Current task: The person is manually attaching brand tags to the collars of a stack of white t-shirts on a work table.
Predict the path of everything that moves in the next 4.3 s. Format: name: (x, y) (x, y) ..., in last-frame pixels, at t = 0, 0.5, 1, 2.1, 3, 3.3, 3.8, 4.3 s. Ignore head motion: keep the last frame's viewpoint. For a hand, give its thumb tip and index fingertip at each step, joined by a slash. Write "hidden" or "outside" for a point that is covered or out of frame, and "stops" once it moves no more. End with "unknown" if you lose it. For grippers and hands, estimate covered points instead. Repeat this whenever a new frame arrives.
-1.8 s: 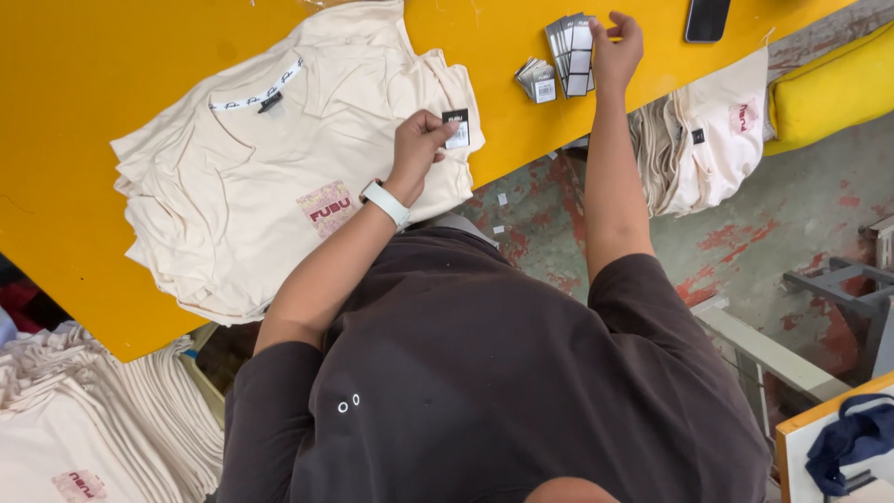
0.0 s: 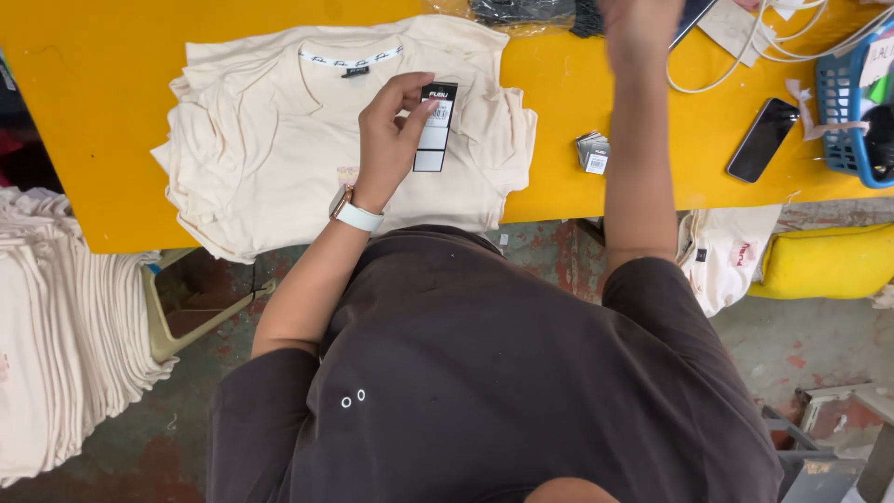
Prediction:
small barcode tag: (439, 106) (404, 123) (358, 124) (363, 124) (363, 124) (363, 124) (348, 111) (336, 107)
long black-and-white tag: (433, 137) (408, 139) (374, 118) (354, 137) (354, 137) (354, 137) (354, 116) (356, 128)
left hand: (434, 103)/(433, 81) (400, 118)/(394, 94) (350, 136)/(354, 124) (356, 102)/(354, 82) (421, 168)/(436, 164) (423, 152)/(424, 157) (384, 136)/(384, 141) (327, 91)/(335, 89)

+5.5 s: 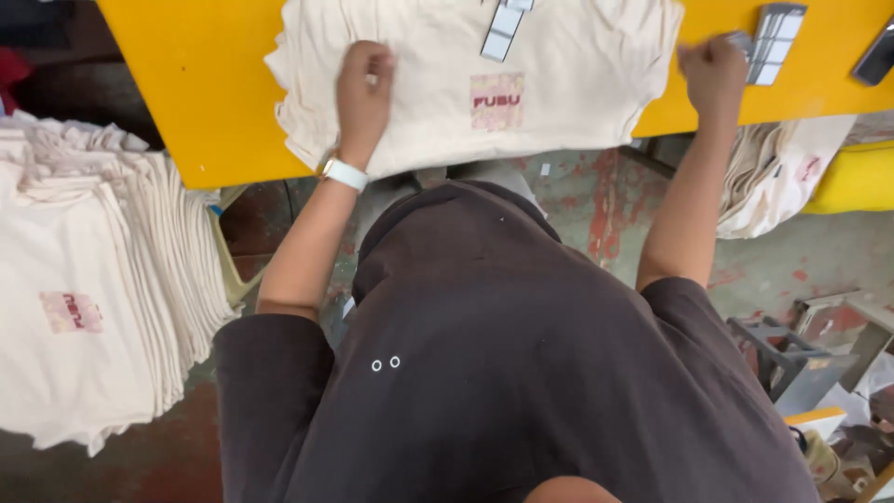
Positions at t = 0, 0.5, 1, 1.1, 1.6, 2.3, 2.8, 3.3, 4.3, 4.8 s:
cream FUBU t-shirt: (468, 63) (485, 71) outside (498, 2) (389, 40) (395, 3) (325, 132) (204, 289) (127, 295) (44, 349)
left hand: (395, 57)/(395, 54) (378, 159)/(372, 165) (340, 204)/(329, 203) unknown
right hand: (670, 43)/(683, 55) (625, 133)/(648, 125) outside unknown

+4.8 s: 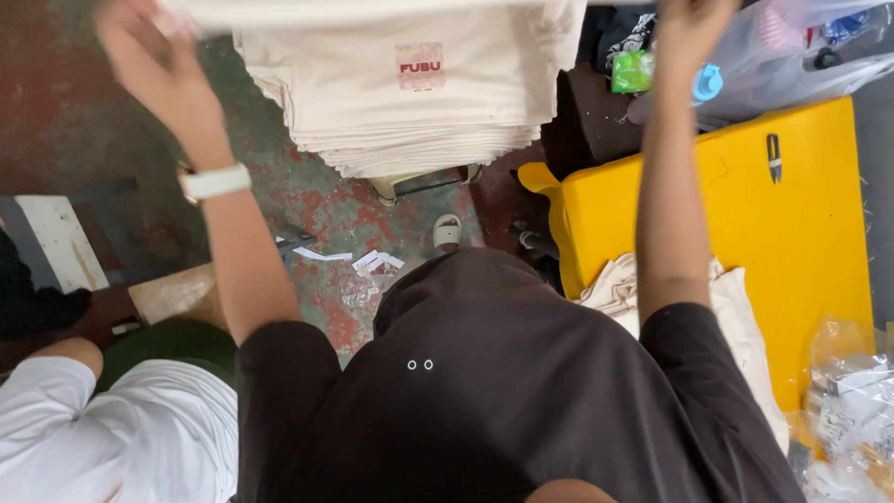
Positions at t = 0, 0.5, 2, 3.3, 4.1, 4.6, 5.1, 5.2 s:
left hand: (203, 45)/(167, 23) (476, 142)/(488, 131) (668, 479)/(673, 477) outside outside outside outside outside
right hand: (639, 41)/(634, 15) (623, 232)/(626, 219) outside outside outside outside outside outside

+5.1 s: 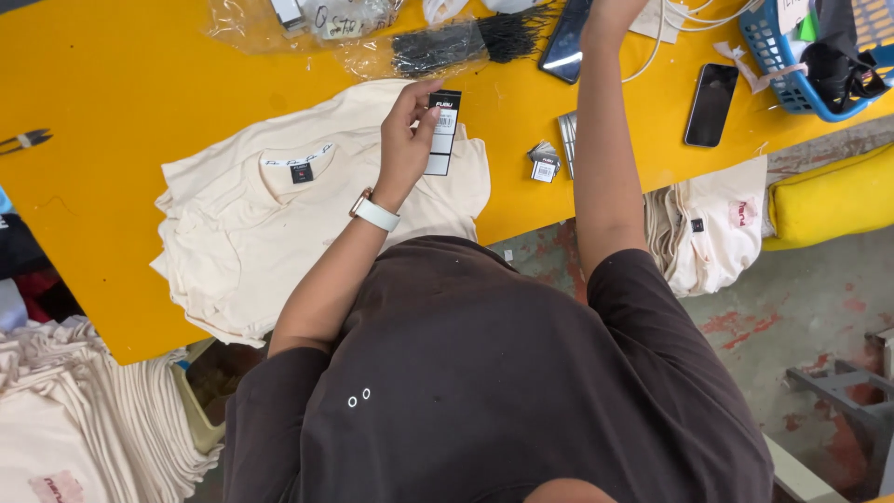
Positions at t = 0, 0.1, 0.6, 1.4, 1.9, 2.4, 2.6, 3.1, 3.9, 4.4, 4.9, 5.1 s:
small barcode tag: (444, 116) (438, 129) (430, 146) (406, 163) hidden hidden hidden (283, 214) stops
long black-and-white tag: (440, 138) (436, 149) (427, 168) (406, 183) hidden hidden hidden (278, 227) stops
left hand: (437, 110)/(440, 83) (431, 121)/(435, 98) (422, 137)/(425, 113) (401, 149)/(401, 130) (363, 175)/(366, 158) (343, 229)/(346, 225) (321, 229)/(326, 226) (271, 198)/(273, 189) (278, 160)/(281, 167) (276, 168)/(278, 167) (339, 230)/(338, 231) (333, 230)/(338, 230)
right hand: outside outside (576, 44)/(580, 34) (425, 141)/(421, 143) (383, 164)/(378, 169) (354, 212)/(347, 212) (325, 188)/(328, 188) (318, 152)/(319, 139) (314, 162)/(306, 160) (311, 159)/(301, 159) (304, 166)/(288, 159) (304, 163)/(288, 161)

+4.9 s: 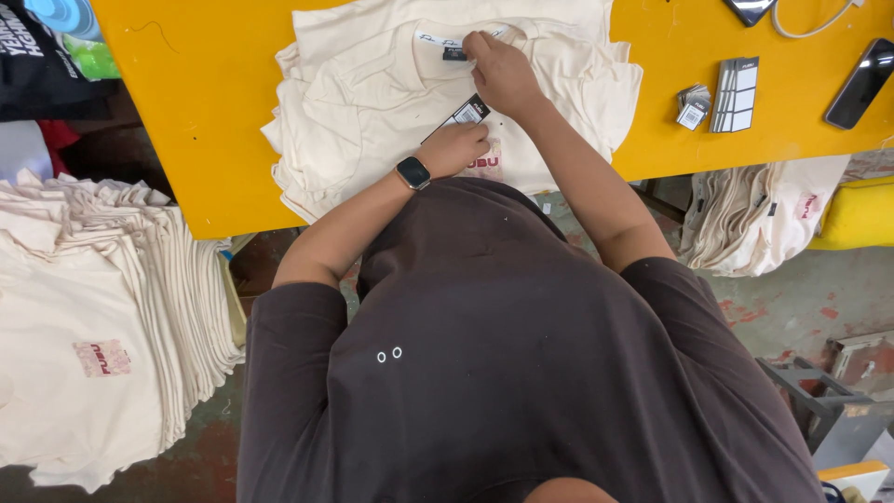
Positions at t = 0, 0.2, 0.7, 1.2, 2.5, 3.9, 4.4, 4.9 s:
cream FUBU t-shirt: (450, 123) (450, 123) (450, 123) (450, 123) (450, 123) (480, 162) (396, 245) (307, 334)
small barcode tag: (469, 112) (469, 112) (458, 94) (447, 95) (439, 108) hidden hidden hidden
long black-and-white tag: (455, 122) (455, 122) (447, 119) (438, 116) (428, 129) (471, 186) hidden hidden
left hand: (477, 150)/(476, 150) (472, 147)/(479, 149) (466, 112)/(471, 114) (430, 71)/(432, 69) (432, 82)/(432, 92) (372, 237)/(373, 248) unknown
right hand: (478, 67)/(471, 55) (478, 65)/(471, 57) (449, 57)/(450, 43) (443, 57)/(440, 57) (446, 77)/(440, 81) (630, 172)/(640, 171) unknown

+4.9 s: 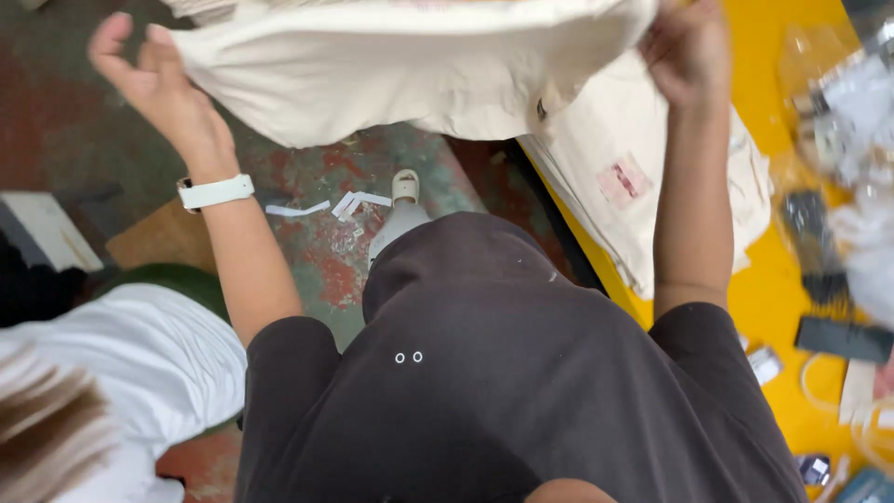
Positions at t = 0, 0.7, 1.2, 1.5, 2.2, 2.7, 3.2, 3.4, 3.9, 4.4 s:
cream FUBU t-shirt: (412, 67) (304, 30) outside stops
small barcode tag: hidden hidden hidden hidden hidden (716, 343) (734, 319) (716, 291) (702, 301) (758, 323)
long black-and-white tag: hidden hidden hidden hidden (765, 378) (765, 378) (765, 378) (765, 378) (738, 382) (746, 334)
left hand: (154, 29)/(124, 28) outside outside outside (616, 74)/(630, 75) (648, 251)/(651, 253) (704, 305)/(688, 303) (722, 296)/(716, 286) (707, 304)/(704, 294) (761, 317)/(761, 315)
right hand: (653, 37)/(678, 31) outside outside outside (692, 250)/(691, 247) (707, 344)/(733, 347) (743, 327)/(735, 334) (772, 340)/(783, 352) (757, 379)/(756, 385) (777, 342)/(777, 342)

